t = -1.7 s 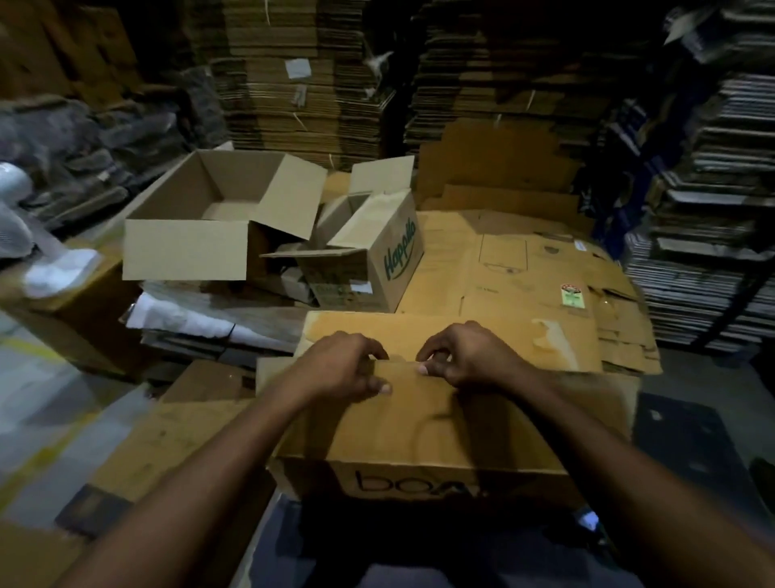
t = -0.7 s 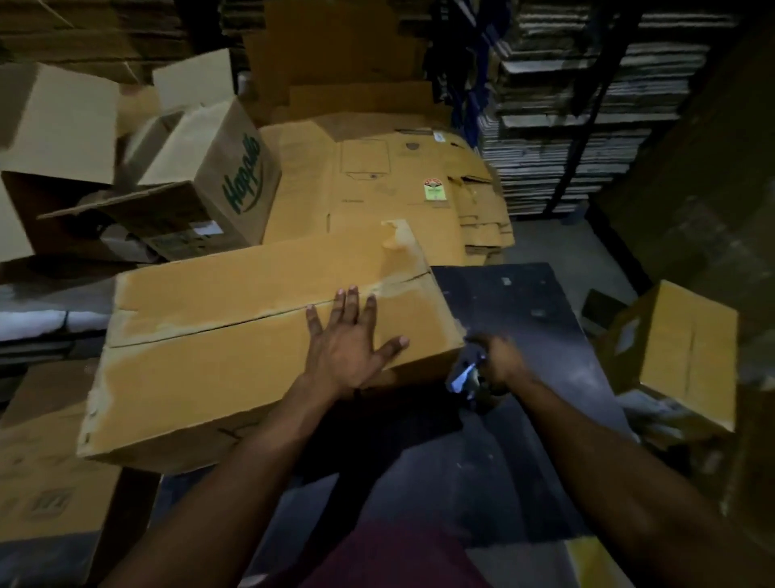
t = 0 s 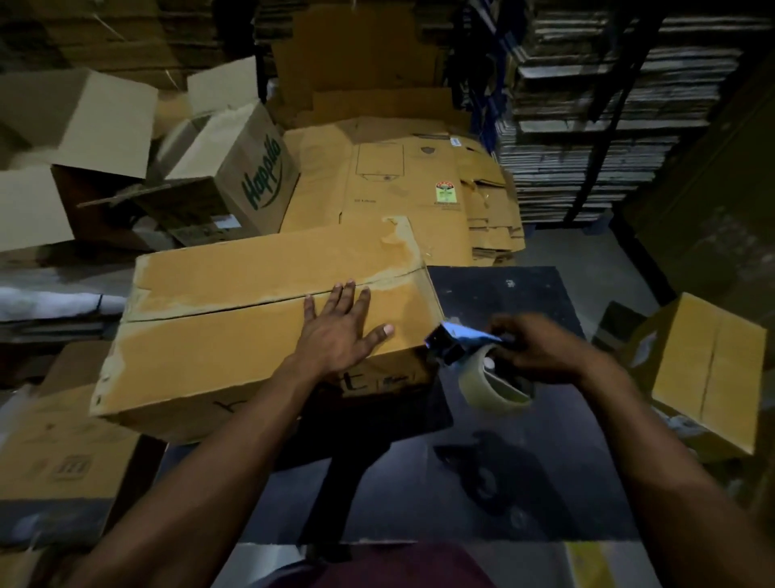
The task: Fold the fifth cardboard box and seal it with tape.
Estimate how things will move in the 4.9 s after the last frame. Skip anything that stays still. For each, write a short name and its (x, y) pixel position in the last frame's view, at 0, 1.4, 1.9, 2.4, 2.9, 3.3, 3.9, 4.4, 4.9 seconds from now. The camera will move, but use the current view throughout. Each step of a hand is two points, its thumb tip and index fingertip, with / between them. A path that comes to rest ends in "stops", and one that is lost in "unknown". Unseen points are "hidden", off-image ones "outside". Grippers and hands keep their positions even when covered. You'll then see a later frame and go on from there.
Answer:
brown cardboard box with worn edges: (269, 325) (306, 326) (306, 326) (306, 326) (301, 322) (310, 325) (321, 325) (281, 329) (289, 331)
blue tape dispenser with tape roll: (482, 364) outside outside (3, 283) outside outside (132, 286) (102, 275) (163, 278)
left hand: (389, 325)/(365, 285) (145, 260)/(188, 282) (168, 295)/(180, 304) (173, 315)/(174, 329) (200, 329)/(198, 348) (203, 334)/(197, 357) (257, 356)/(239, 306) (214, 346)/(201, 292) (221, 352)/(202, 294)
right hand: (492, 357)/(491, 351) (250, 292)/(231, 246) (220, 313)/(196, 264) (249, 317)/(218, 284) (236, 321)/(213, 292) (233, 317)/(202, 302) (289, 316)/(298, 307) (260, 317)/(231, 303) (303, 322)/(281, 310)

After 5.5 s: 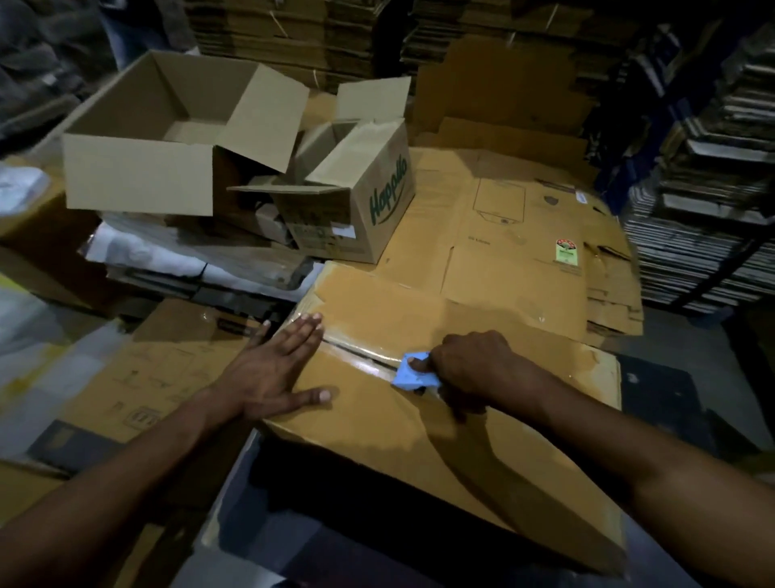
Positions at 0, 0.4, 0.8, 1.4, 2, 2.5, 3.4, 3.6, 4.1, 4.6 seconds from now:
brown cardboard box with worn edges: (442, 400) (447, 420) (449, 414) (461, 414) (456, 415) (464, 423) (460, 420) (442, 418) (427, 412) (426, 404)
blue tape dispenser with tape roll: (424, 377) (459, 398) (459, 397) (468, 398) (488, 405) (486, 406) (534, 427) (503, 420) (558, 443) (575, 449)
left hand: (330, 393)/(322, 321) (339, 400)/(323, 326) (451, 455)/(429, 371) (471, 448)/(437, 365) (490, 472)/(456, 379) (454, 460)/(417, 374) (485, 465)/(460, 385) (425, 443)/(413, 368) (506, 492)/(477, 396) (579, 523)/(535, 415)
right hand: (450, 391)/(411, 354) (478, 407)/(456, 379) (480, 403)/(459, 376) (483, 397)/(470, 374) (510, 409)/(485, 381) (502, 413)/(482, 383) (545, 436)/(530, 409) (516, 430)/(485, 397) (576, 448)/(565, 429) (571, 460)/(585, 434)

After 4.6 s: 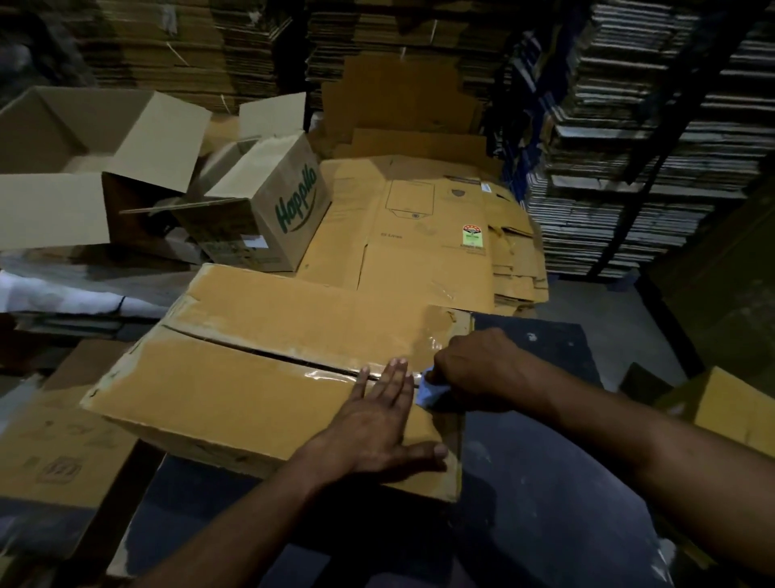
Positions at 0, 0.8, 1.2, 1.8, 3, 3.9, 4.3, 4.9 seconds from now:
brown cardboard box with worn edges: (297, 373) (295, 373) (298, 373) (311, 368) (344, 382) (359, 379) (350, 368) (342, 370)
blue tape dispenser with tape roll: (436, 390) (453, 396) (492, 390) (517, 398) (531, 484) (521, 459) stops
left hand: (442, 455)/(413, 372) (432, 501)/(420, 381) (456, 491)/(432, 370) (473, 435)/(460, 369) (485, 446)/(478, 385) (474, 360)/(473, 336) (469, 373)/(472, 350) (483, 401)/(474, 349)
right hand: (429, 399)/(446, 376) (466, 391)/(456, 378) (502, 399)/(473, 379) (530, 412)/(495, 381) (528, 499)/(537, 476) (521, 440)/(520, 421) (487, 360)/(473, 345) (483, 379)/(499, 362)

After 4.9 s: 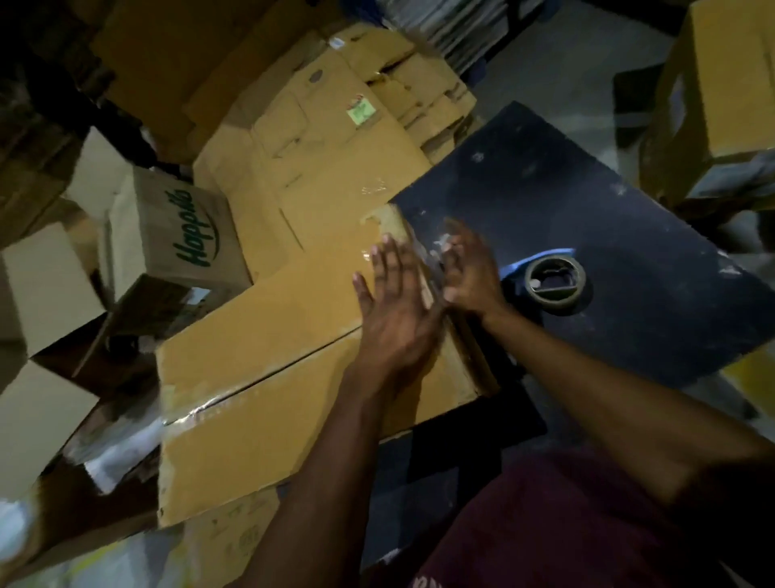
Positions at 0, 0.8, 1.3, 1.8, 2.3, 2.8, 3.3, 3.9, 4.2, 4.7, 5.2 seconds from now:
brown cardboard box with worn edges: (309, 364) (313, 360) (271, 382) (317, 354) (298, 374) (317, 367) (305, 367) (315, 316) (298, 336) stops
blue tape dispenser with tape roll: (547, 278) (547, 278) (547, 278) (547, 278) (547, 278) (547, 278) (547, 278) (547, 278) (525, 284) (542, 298) (502, 318)
left hand: (441, 284)/(402, 241) (133, 450)/(127, 419) (68, 453)/(146, 399) (226, 402)/(244, 383) (103, 431)/(159, 401) (267, 406)/(235, 388) (289, 408)/(243, 452) (249, 346)/(189, 348) (345, 379)/(324, 354) (459, 365)/(466, 358) (432, 362)/(474, 353)
right hand: (441, 253)/(444, 223) (195, 377)/(173, 377) (142, 407)/(147, 387) (139, 415)/(141, 385) (154, 410)/(138, 373) (265, 361)/(242, 297) (363, 261)/(363, 246) (378, 312)/(403, 320) (523, 286)/(507, 257) (544, 295)/(533, 279) (527, 326)/(492, 307)

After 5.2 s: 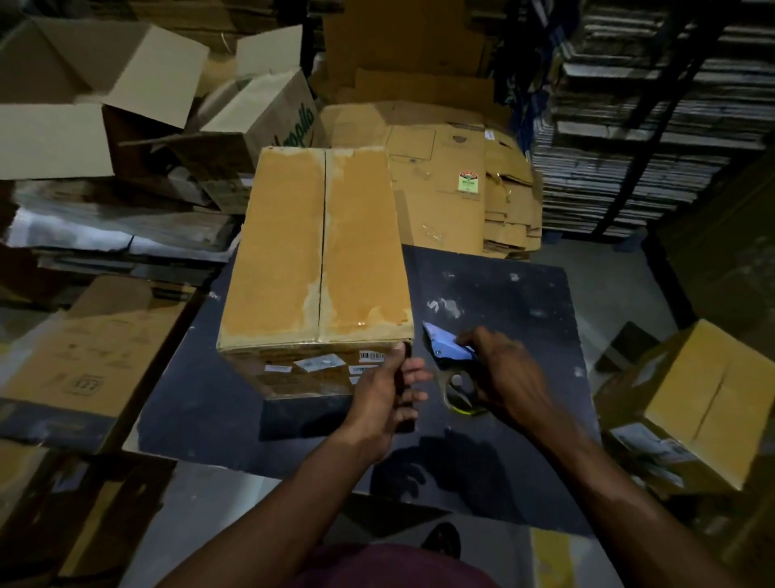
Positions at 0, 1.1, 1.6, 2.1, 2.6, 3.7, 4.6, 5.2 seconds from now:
blue tape dispenser with tape roll: (457, 366) (294, 311) (287, 320) (287, 329) (282, 333) (277, 335) (389, 327) (430, 331)
left hand: (400, 345)/(425, 367) (244, 301)/(269, 314) (173, 347)/(186, 357) (196, 343)/(205, 357) (232, 379)/(220, 385) (190, 356)/(225, 337) (271, 383)/(263, 321) (405, 382)/(397, 321)
right hand: (469, 379)/(463, 347) (329, 332)/(289, 293) (303, 326)/(253, 311) (292, 325)/(263, 315) (285, 330)/(259, 318) (282, 335)/(271, 321) (384, 330)/(395, 328) (411, 329)/(446, 328)

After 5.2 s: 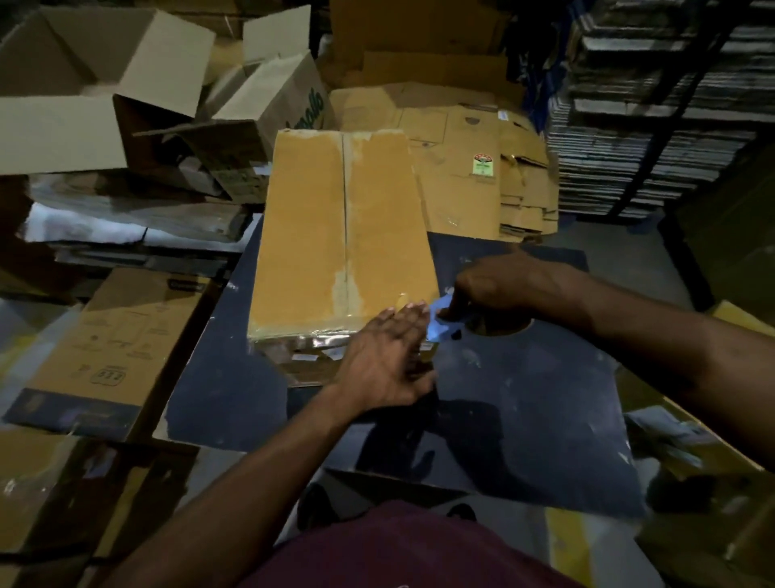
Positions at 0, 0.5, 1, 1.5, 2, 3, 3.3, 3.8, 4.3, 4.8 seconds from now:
brown cardboard box with worn edges: (345, 252) (360, 253) (373, 248) (389, 251) (403, 254) (367, 254) (347, 255) (341, 253) (342, 247) (344, 247)
blue tape dispenser with tape roll: (460, 318) (508, 321) (516, 330) (535, 372) (519, 400) (510, 363) (524, 362) stops
left hand: (434, 370)/(424, 308) (429, 369)/(423, 311) (432, 367)/(427, 312) (429, 366)/(424, 313) (441, 363)/(440, 323) (427, 304)/(445, 305) (433, 309)/(443, 303) (433, 312)/(447, 306) stops
right hand: (441, 316)/(476, 315) (505, 321)/(503, 315) (534, 327)/(534, 326) (523, 353)/(510, 335) (509, 389)/(524, 386) (508, 361)/(511, 334) (462, 376)/(466, 330) (402, 358)/(438, 332) (399, 339)/(453, 340) (445, 320)/(449, 319)

